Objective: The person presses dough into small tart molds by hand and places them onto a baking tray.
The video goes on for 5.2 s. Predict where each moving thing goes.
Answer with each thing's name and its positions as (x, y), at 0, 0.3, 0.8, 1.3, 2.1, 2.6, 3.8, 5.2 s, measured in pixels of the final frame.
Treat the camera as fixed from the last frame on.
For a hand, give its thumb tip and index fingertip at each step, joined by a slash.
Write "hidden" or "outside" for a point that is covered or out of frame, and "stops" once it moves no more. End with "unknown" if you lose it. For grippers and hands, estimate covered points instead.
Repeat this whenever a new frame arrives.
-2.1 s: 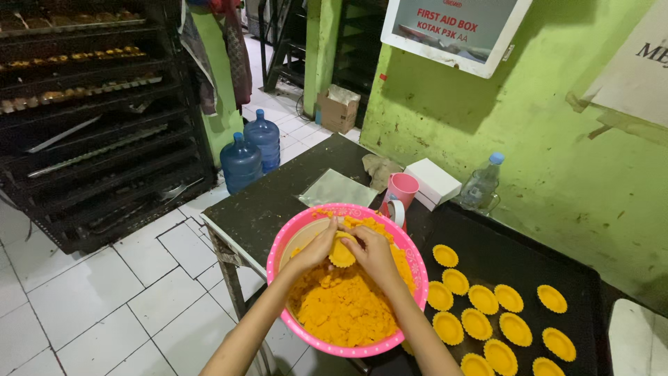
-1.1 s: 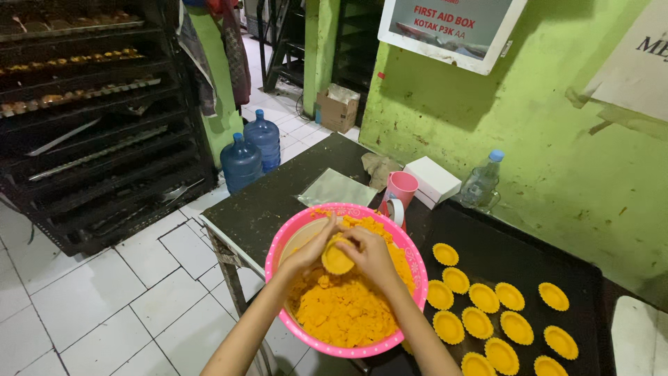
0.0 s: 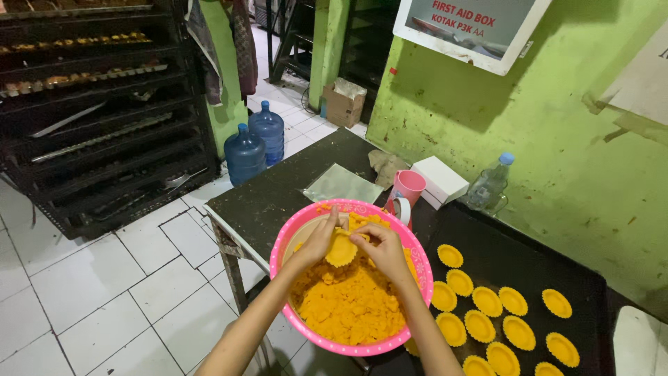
fluted tart mold lined with yellow dough: (340, 249) (342, 254) (354, 240) (351, 240) (354, 244) (355, 244) (343, 239) (344, 250)
left hand: (340, 206)/(354, 233) (341, 207)/(360, 238) (363, 233)/(364, 226) (355, 230)/(356, 224) (352, 234)/(355, 229) (350, 234)/(357, 226) (347, 231)/(353, 221) (345, 217)/(347, 236)
right hand: (349, 238)/(350, 235) (343, 242)/(347, 239) (369, 228)/(368, 220) (371, 222)/(369, 218) (354, 236)/(361, 233) (355, 234)/(360, 233) (350, 244)/(354, 222) (353, 238)/(349, 225)

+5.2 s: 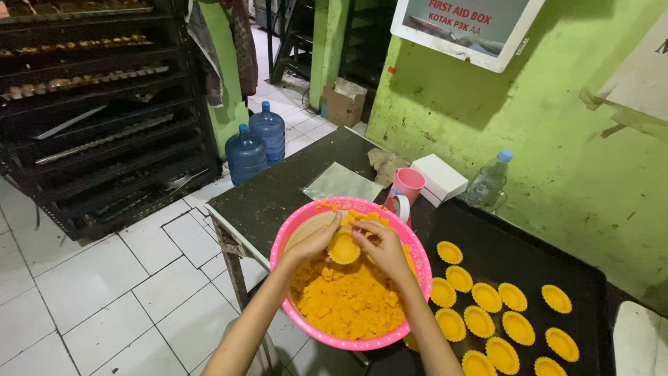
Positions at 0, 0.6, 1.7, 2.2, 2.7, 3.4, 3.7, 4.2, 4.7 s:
fluted tart mold lined with yellow dough: (343, 247) (336, 272) (359, 239) (560, 331) (545, 320) stops
fluted metal tart mold: hidden hidden outside outside outside outside outside (329, 219) (327, 220)
left hand: (344, 214)/(347, 233) (354, 223)/(356, 254) (343, 211)/(354, 225) (336, 229)/(351, 220) (341, 227)/(347, 219) (347, 234)/(347, 230) (354, 231)/(361, 236) (324, 202)/(335, 209) (323, 201)/(331, 210)
right hand: (352, 234)/(348, 222) (342, 261)/(346, 256) (347, 255)/(356, 211) (547, 336)/(552, 302) (533, 323)/(544, 295) outside (507, 364)/(503, 353) (364, 246)/(364, 228) (364, 316)/(355, 293)

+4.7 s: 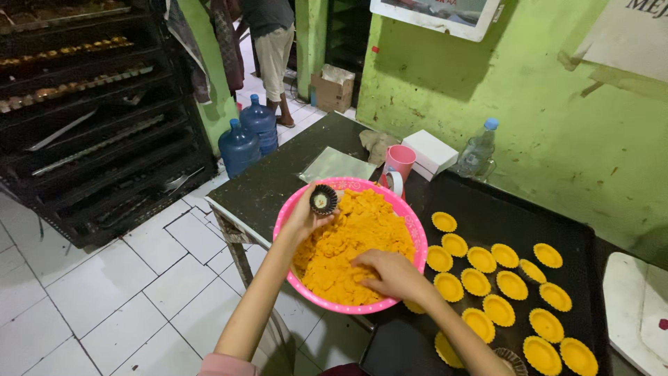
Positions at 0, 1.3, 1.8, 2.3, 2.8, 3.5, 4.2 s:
fluted metal tart mold: (323, 201) (334, 215) (330, 203) (333, 207) (336, 206) (345, 206) (345, 216)
left hand: (317, 181)/(325, 191) (341, 195)/(342, 193) (332, 189)/(337, 186) (346, 194)/(345, 191) (333, 184)/(342, 188) (346, 204)/(338, 193) (341, 207)/(342, 201)
right hand: (363, 282)/(353, 263) (341, 222)/(340, 197) (361, 193)/(357, 186) (364, 189)/(357, 185) (353, 198)/(347, 192) (351, 197)/(350, 206) (342, 205)/(348, 209)

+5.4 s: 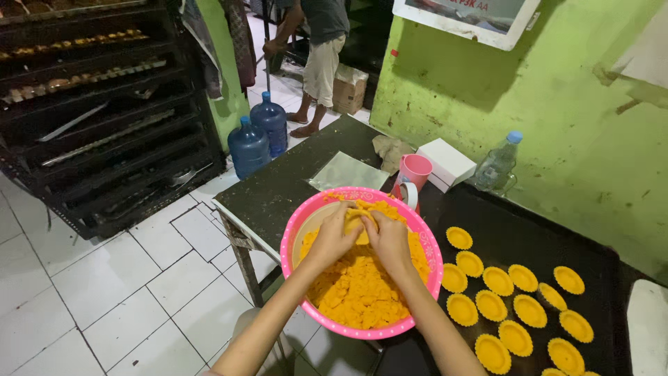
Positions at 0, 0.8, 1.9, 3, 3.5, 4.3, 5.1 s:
fluted metal tart mold: (359, 229) (363, 231) (367, 232) (354, 255) (353, 246) stops
left hand: (362, 227)/(359, 208) (356, 227)/(362, 213) (357, 233)/(365, 197) (351, 250)/(355, 248) (358, 227)/(356, 225) (357, 220)/(366, 226) (353, 221)/(363, 228)
right hand: (363, 217)/(366, 217) (365, 220)/(370, 215) (365, 222)/(370, 218) (361, 244)/(361, 221) (378, 221)/(374, 219) (369, 221)/(365, 226) (363, 228)/(364, 228)

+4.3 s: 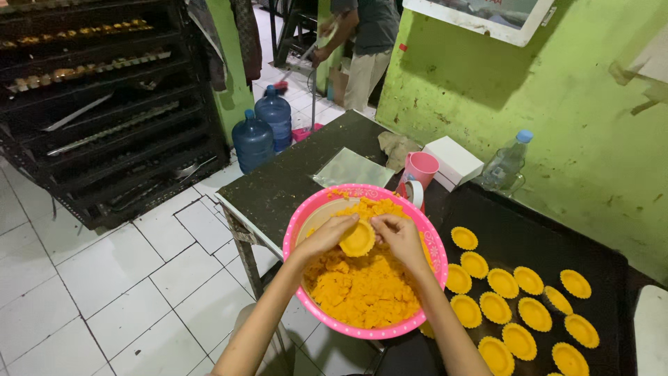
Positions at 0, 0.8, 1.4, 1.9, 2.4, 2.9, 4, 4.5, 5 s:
fluted metal tart mold: (357, 238) (354, 242) (354, 236) (359, 241) (350, 225) (358, 230) (355, 246) (355, 247) (347, 246)
left hand: (360, 217)/(370, 224) (356, 219)/(367, 226) (353, 212)/(356, 224) (368, 231)/(367, 226) (355, 216)/(359, 208) (361, 213)/(363, 215) (367, 200)/(370, 214) (369, 219)/(371, 232) (361, 215)/(367, 233)
right hand: (373, 219)/(369, 224) (367, 226)/(368, 226) (358, 244)/(362, 222) (383, 213)/(377, 227) (377, 221)/(375, 216) (365, 226)/(367, 220) (355, 232)/(359, 228) (355, 233)/(359, 229) (362, 232)/(358, 231)

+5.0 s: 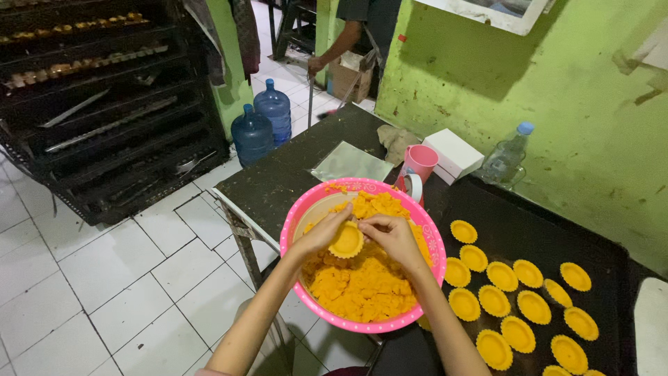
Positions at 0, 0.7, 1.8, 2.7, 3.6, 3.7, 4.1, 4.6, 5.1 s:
fluted metal tart mold: (345, 240) (351, 254) (349, 248) (353, 246) (350, 253) (352, 253) (351, 250) (341, 232) (342, 255)
left hand: (359, 209)/(365, 228) (348, 193)/(369, 236) (351, 194)/(372, 208) (362, 190)/(370, 211) (361, 198)/(375, 218) (360, 196)/(372, 219) (355, 190)/(365, 211) (334, 189)/(352, 225) (346, 200)/(367, 237)
right hand: (360, 227)/(357, 225) (371, 215)/(365, 219) (345, 239)/(352, 226) (351, 235)/(355, 231) (344, 247)/(350, 233) (345, 241)/(351, 233) (348, 235)/(353, 230) (353, 238)/(355, 223) (354, 249)/(354, 241)

